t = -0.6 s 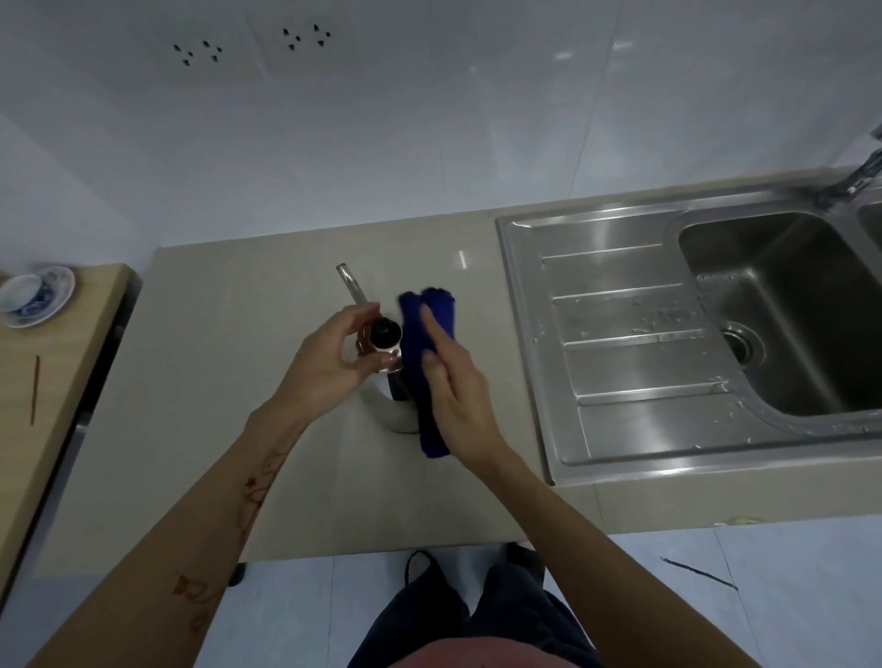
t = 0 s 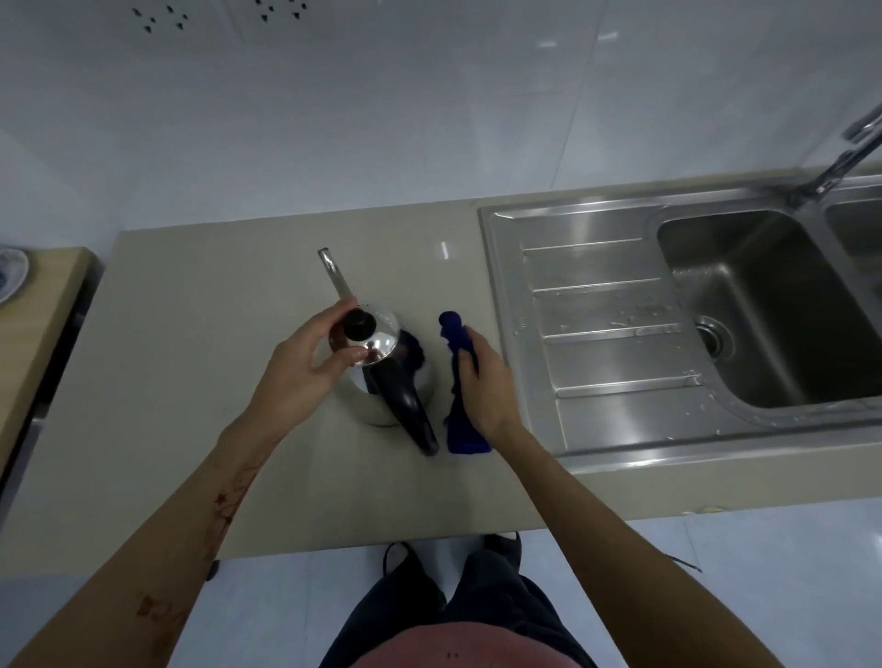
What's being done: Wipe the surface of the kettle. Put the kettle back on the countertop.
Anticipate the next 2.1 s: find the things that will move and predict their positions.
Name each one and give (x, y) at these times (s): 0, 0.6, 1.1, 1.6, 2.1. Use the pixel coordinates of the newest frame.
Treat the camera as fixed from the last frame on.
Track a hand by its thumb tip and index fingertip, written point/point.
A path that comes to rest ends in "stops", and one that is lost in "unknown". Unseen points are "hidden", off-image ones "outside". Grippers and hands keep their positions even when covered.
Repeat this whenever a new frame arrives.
stainless steel gooseneck kettle: (382, 365) (388, 360) (406, 361) (396, 344) (371, 226)
blue cloth: (460, 388) (561, 395) (558, 382) (558, 382) hidden
left hand: (364, 348)/(359, 298) (440, 391)/(342, 348) (399, 409)/(348, 339) (337, 375)/(349, 337) (310, 224)/(328, 209)
right hand: (466, 352)/(460, 329) (520, 392)/(545, 359) (478, 384)/(475, 330) (436, 366)/(435, 336) (398, 265)/(406, 242)

